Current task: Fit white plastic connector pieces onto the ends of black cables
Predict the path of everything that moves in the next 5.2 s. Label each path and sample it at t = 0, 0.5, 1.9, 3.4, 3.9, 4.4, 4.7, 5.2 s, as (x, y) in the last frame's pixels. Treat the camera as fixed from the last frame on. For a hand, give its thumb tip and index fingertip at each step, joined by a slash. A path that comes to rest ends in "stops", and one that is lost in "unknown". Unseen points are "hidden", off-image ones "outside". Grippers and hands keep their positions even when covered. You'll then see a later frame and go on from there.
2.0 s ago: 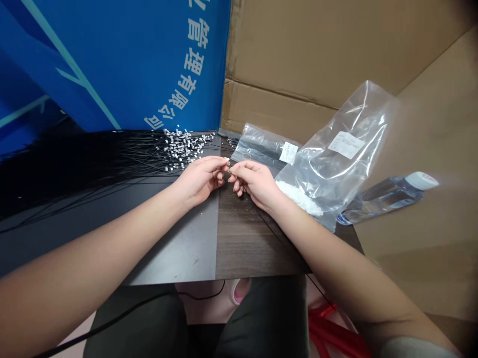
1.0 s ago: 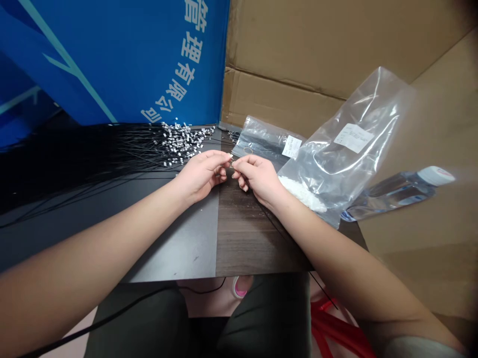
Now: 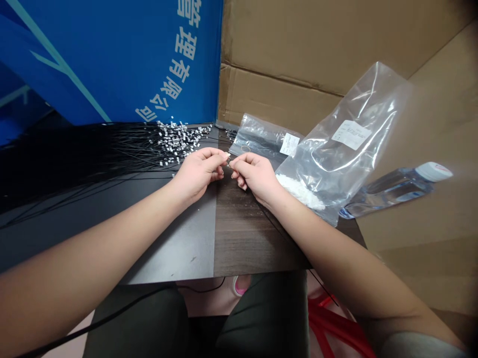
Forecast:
thin black cable: (278, 230) (277, 230) (278, 229) (281, 230) (281, 230) (275, 236) (274, 240) (254, 249)
right hand: (230, 164)/(234, 167) (230, 164)/(233, 166) (230, 164)/(232, 167) (229, 167)/(232, 168) (229, 167)/(232, 169) (232, 159)/(231, 157) (230, 164)/(227, 164) (233, 162)/(234, 165)

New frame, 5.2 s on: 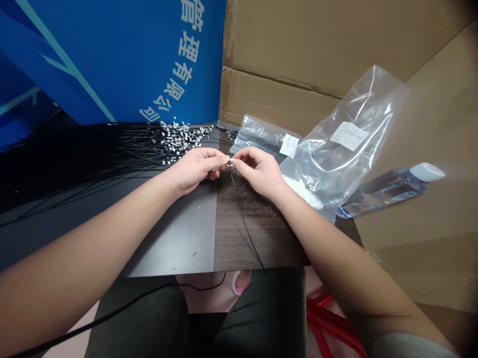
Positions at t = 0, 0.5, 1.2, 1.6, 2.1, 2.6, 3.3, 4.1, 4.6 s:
thin black cable: (252, 246) (240, 249) (239, 252) (239, 253) (238, 254) (238, 254) (236, 252) (220, 252) (221, 252)
left hand: (232, 161)/(226, 166) (236, 168)/(230, 173) (234, 173)/(232, 177) (230, 173)/(231, 176) (228, 172)/(229, 177) (228, 170)/(229, 173) stops

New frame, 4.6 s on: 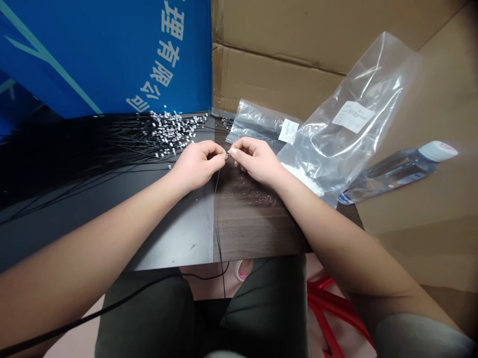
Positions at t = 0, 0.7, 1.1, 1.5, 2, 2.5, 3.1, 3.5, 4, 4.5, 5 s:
thin black cable: (220, 244) (219, 244) (218, 244) (216, 244) (216, 244) (216, 244) (214, 245) (213, 244) (214, 243) (212, 242) (210, 241)

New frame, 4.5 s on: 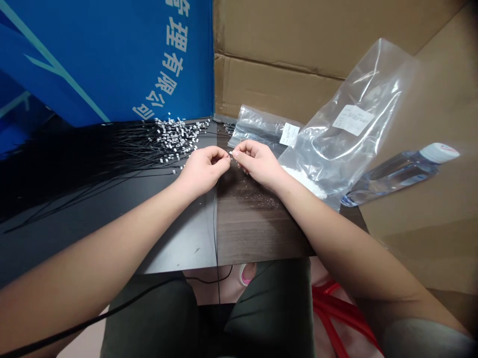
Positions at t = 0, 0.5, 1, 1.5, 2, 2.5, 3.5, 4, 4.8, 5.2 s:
right hand: (232, 153)/(236, 157) (232, 156)/(237, 159) (234, 158)/(238, 161) stops

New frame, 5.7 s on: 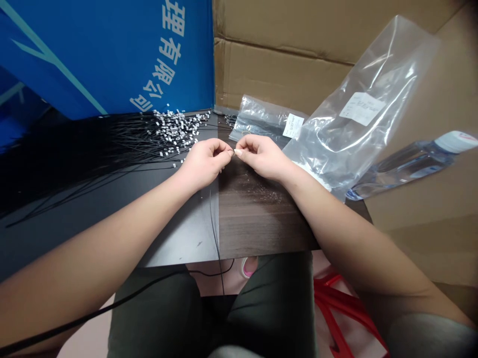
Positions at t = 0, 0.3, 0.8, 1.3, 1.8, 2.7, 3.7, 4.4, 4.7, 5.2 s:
thin black cable: (215, 239) (216, 238) (214, 237) (215, 235) (177, 231) hidden (94, 185) stops
small white plastic connector: (237, 151) (234, 149) (234, 153) (235, 154) (230, 154) hidden (173, 166) stops
left hand: (233, 154)/(231, 158) (233, 153)/(230, 157) (240, 157)/(233, 163) (240, 154)/(233, 162) (233, 153)/(227, 159) (202, 154)/(199, 159) (295, 237)/(283, 236) (297, 237)/(284, 235) stops
right hand: (236, 153)/(239, 156) (242, 152)/(239, 150) (233, 152)/(241, 158) (235, 152)/(238, 156) (249, 132)/(252, 140) (256, 126)/(259, 138) (230, 131)/(231, 133) (229, 124)/(231, 121) (232, 119)/(232, 119) (237, 113)/(231, 114)

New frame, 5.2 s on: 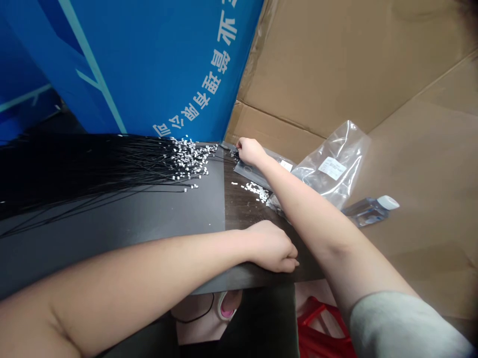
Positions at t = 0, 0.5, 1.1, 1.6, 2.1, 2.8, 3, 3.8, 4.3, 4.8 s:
thin black cable: hidden hidden (221, 158) (224, 149) (287, 121) (285, 232) (282, 234) (247, 246) (247, 252) (246, 253)
left hand: (296, 266)/(282, 264) (296, 266)/(282, 263) (297, 267)/(284, 263) (296, 266)/(282, 263) (298, 265)/(281, 263) (291, 252)/(288, 253) (283, 231)/(293, 231) (269, 186)/(257, 190) (255, 173)/(249, 174) (252, 176)/(244, 178)
right hand: (242, 151)/(237, 150) (239, 150)/(237, 150) (242, 152)/(236, 154) (247, 129)/(247, 133) (421, 25)/(400, 39) (273, 156)/(271, 162) (275, 160)/(271, 163) (258, 172)/(255, 173) (254, 174)/(255, 179) (249, 181)/(248, 185)

